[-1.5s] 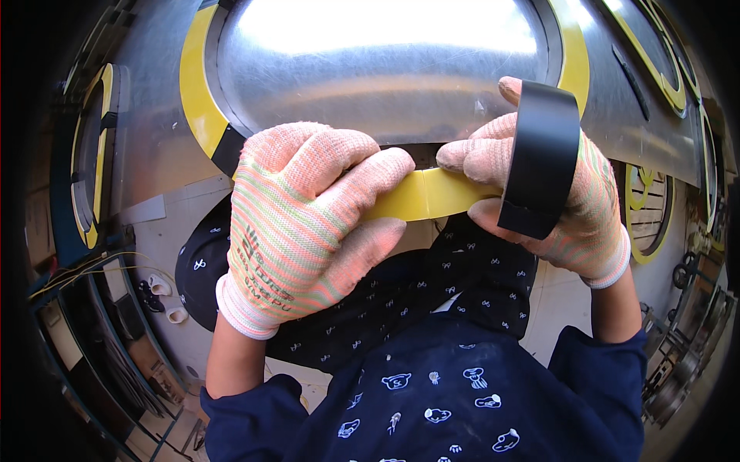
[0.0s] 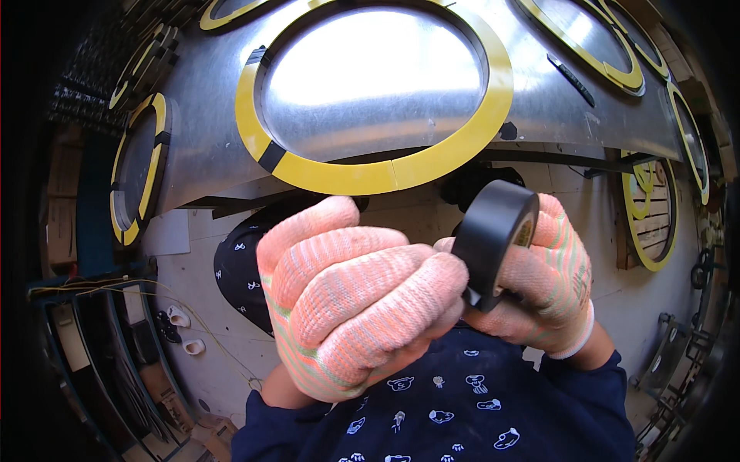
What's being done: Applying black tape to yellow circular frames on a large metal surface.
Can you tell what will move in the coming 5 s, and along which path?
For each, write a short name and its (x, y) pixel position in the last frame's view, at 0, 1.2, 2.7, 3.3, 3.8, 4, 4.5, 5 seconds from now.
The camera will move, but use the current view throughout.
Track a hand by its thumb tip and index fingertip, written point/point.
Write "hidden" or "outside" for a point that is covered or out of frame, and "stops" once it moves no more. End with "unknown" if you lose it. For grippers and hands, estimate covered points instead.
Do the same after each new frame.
yellow circular frame with black tape bands: (375, 88) (397, 89) (344, 138) (359, 137) (342, 144) (341, 141) (339, 148) (350, 140)
roll of black tape: (496, 243) (402, 253) (395, 187) (365, 161) (388, 178) (382, 178) (394, 187) (346, 154)
left hand: (473, 301)/(446, 267) (395, 163)/(379, 146) (352, 220)/(373, 210) (343, 212)/(356, 192) (347, 213)/(359, 201) (351, 213)/(365, 199) (348, 219)/(357, 202) (342, 204)/(352, 188)
right hand: (455, 305)/(451, 267) (404, 288)/(399, 275) (399, 227)/(383, 201) (378, 148)/(321, 208) (419, 221)/(408, 183) (498, 188)/(440, 228) (400, 227)/(386, 190) (381, 165)/(333, 179)

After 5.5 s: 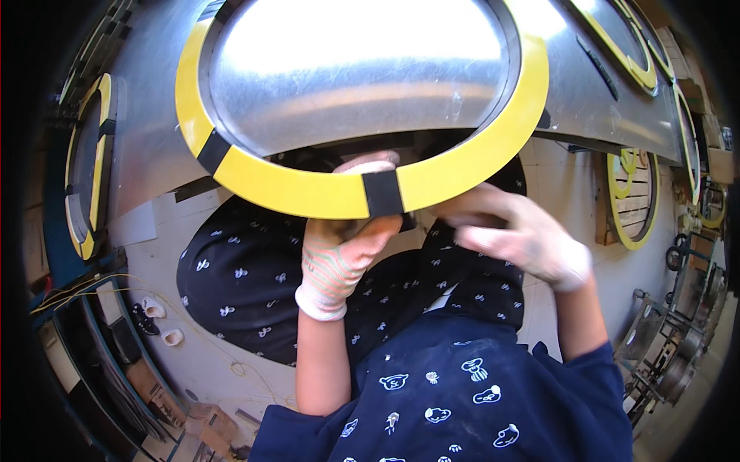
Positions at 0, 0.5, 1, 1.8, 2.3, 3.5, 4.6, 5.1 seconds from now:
yellow circular frame with black tape bands: (362, 83) (366, 65) (360, 69) (363, 68) (364, 66) (405, 38) (386, 61) (409, 57)
roll of black tape: (391, 219) (359, 232) hidden hidden (367, 201) (625, 140) (512, 49) (509, 35)
black utility knife: (599, 68) (581, 58) (455, 282) (397, 248) (410, 230) (593, 50) stops
left hand: (394, 229)/(380, 160) (397, 215)/(371, 168) (404, 204)/(386, 152) (401, 206)/(372, 144) (390, 202)/(371, 157) (537, 206)/(515, 114) (527, 167)/(493, 111) (505, 162)/(487, 106)
right hand: (471, 246)/(449, 218) (590, 77)/(593, 64) (471, 316)/(464, 304) (408, 268)/(410, 281) (430, 255)/(428, 271) (589, 163)/(603, 124) (544, 121)/(517, 52) (534, 114)/(509, 53)

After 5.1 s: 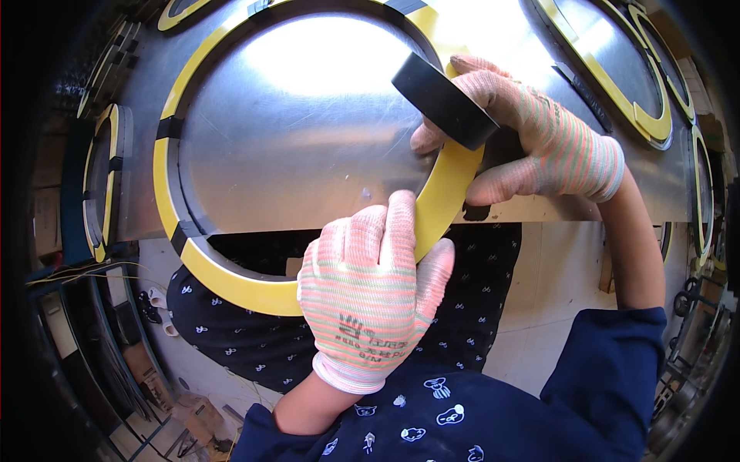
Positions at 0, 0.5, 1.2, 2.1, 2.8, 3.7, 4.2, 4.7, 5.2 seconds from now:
yellow circular frame with black tape bands: (319, 150) (279, 163) (200, 278) (200, 278) (200, 278) (266, 201) (260, 218) (271, 210) (269, 206)
roll of black tape: (445, 102) (488, 357) (381, 415) (326, 368) (344, 318) (348, 307) (324, 254) (246, 292) (332, 233)
left hand: (431, 249)/(404, 196) (429, 242)/(411, 196) (358, 454)/(323, 447) (302, 338)/(285, 339) (221, 370)/(183, 326) (260, 316)/(273, 242) (263, 311)/(273, 285) (269, 291)/(279, 270) (269, 288)/(278, 269)
right hand: (472, 197)/(435, 130) (436, 451)/(454, 367) (357, 422)/(362, 412) (306, 402)/(316, 380) (335, 340)/(331, 320) (332, 330)/(337, 317) (333, 292)/(315, 253) (302, 348)/(282, 287) (335, 294)/(321, 244)

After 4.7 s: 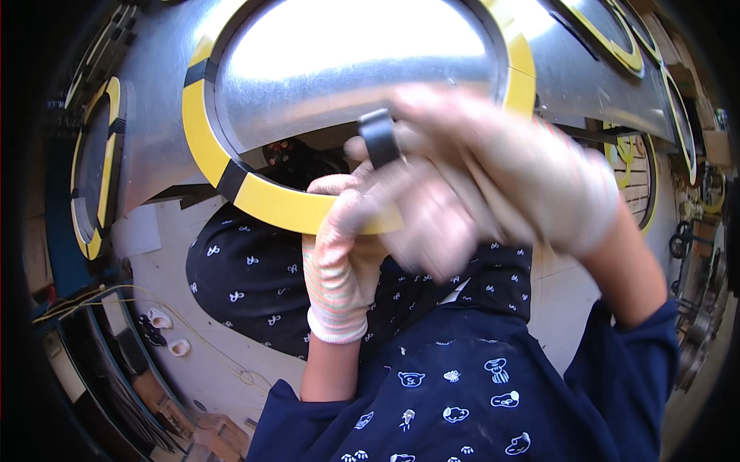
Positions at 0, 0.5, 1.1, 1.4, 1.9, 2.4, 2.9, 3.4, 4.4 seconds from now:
yellow circular frame with black tape bands: (360, 98) (354, 98) (354, 105) (359, 109) (356, 91) (360, 67) (353, 68) (355, 68) (358, 72)
roll of black tape: (380, 139) (397, 145) (451, 245) (396, 153) (433, 213) (377, 222) (384, 208) (397, 191) (398, 209)
black utility knife: (583, 40) (583, 40) (583, 40) (583, 40) (583, 40) (583, 40) (557, 33) (438, 233) (586, 50)
left hand: (350, 198)/(352, 181) (347, 197)/(348, 183) (343, 206)/(346, 182) (347, 207)/(352, 190) (323, 184)/(329, 165) (425, 226)/(391, 158) (412, 212)/(380, 155) (421, 198)/(390, 151) (432, 228)/(387, 154)
right hand: (490, 158)/(416, 139) (408, 208)/(382, 164) (481, 277)/(423, 308) (415, 192)/(366, 151) (483, 280)/(426, 273) (540, 181)/(523, 167) (567, 43)/(572, 34) (467, 244)/(444, 247) (614, 140)/(608, 129)

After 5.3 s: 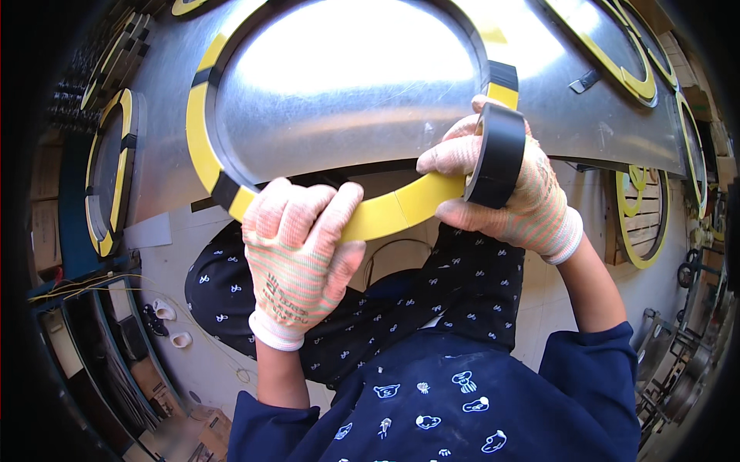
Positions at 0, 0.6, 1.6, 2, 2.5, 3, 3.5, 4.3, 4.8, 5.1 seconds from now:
yellow circular frame with black tape bands: (353, 104) (354, 101) (354, 101) (354, 101) (354, 101) (354, 101) (354, 101) (339, 112) (322, 151) (324, 148)
roll of black tape: (496, 156) (498, 277) (505, 293) (487, 294) (443, 286) (423, 287) (410, 262) (427, 223) (373, 199) (370, 201)
left hand: (360, 248)/(359, 193) (449, 403)/(387, 263) (470, 421)/(459, 364) (447, 336)/(419, 288) (452, 336)/(438, 324) (402, 215)/(387, 209) (419, 233)/(388, 184) (365, 231)/(369, 194) (323, 252)/(341, 239) (331, 247)/(345, 228)
right hand: (450, 215)/(443, 166) (439, 332)/(430, 274) (456, 342)/(465, 307) (448, 339)/(464, 311) (423, 336)/(444, 316) (424, 341)/(404, 312) (402, 284)/(399, 278) (411, 249)/(402, 231) (391, 238)/(366, 206) (513, 314)/(446, 305)

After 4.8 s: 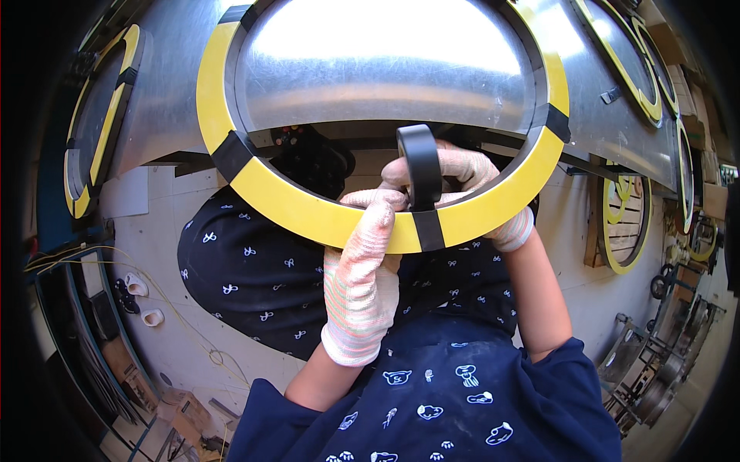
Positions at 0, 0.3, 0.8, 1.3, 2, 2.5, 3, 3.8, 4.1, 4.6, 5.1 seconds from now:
yellow circular frame with black tape bands: (383, 102) (381, 101) (388, 104) (387, 99) (387, 103) (400, 71) (385, 59) (389, 54) (390, 53) (384, 57) (390, 59)
roll of black tape: (419, 165) (426, 164) (422, 252) (411, 160) (419, 158) (421, 200) (376, 208) (409, 199) (391, 192) (396, 191) (408, 213)
black utility knife: (612, 95) (612, 95) (612, 95) (612, 95) (612, 95) (612, 95) (615, 85) (489, 306) (453, 231) (480, 182) (617, 55)
left hand: (371, 214)/(385, 202) (380, 209)/(388, 192) (363, 191)/(376, 180) (361, 197)/(373, 184) (354, 195)/(377, 187) (412, 203)/(385, 140) (418, 198)/(385, 150) (442, 209)/(405, 144) (436, 200)/(399, 151) (424, 198)/(391, 155) (436, 216)/(414, 164)
right hand: (435, 207)/(407, 172) (579, 281)/(524, 272) (410, 265)/(403, 227) (539, 144)/(433, 160) (579, 230)/(486, 213) (420, 231)/(406, 203) (605, 93)/(613, 84) (518, 289)/(496, 277) (476, 245)/(448, 243) (492, 211)/(459, 210) (622, 125)/(614, 131)

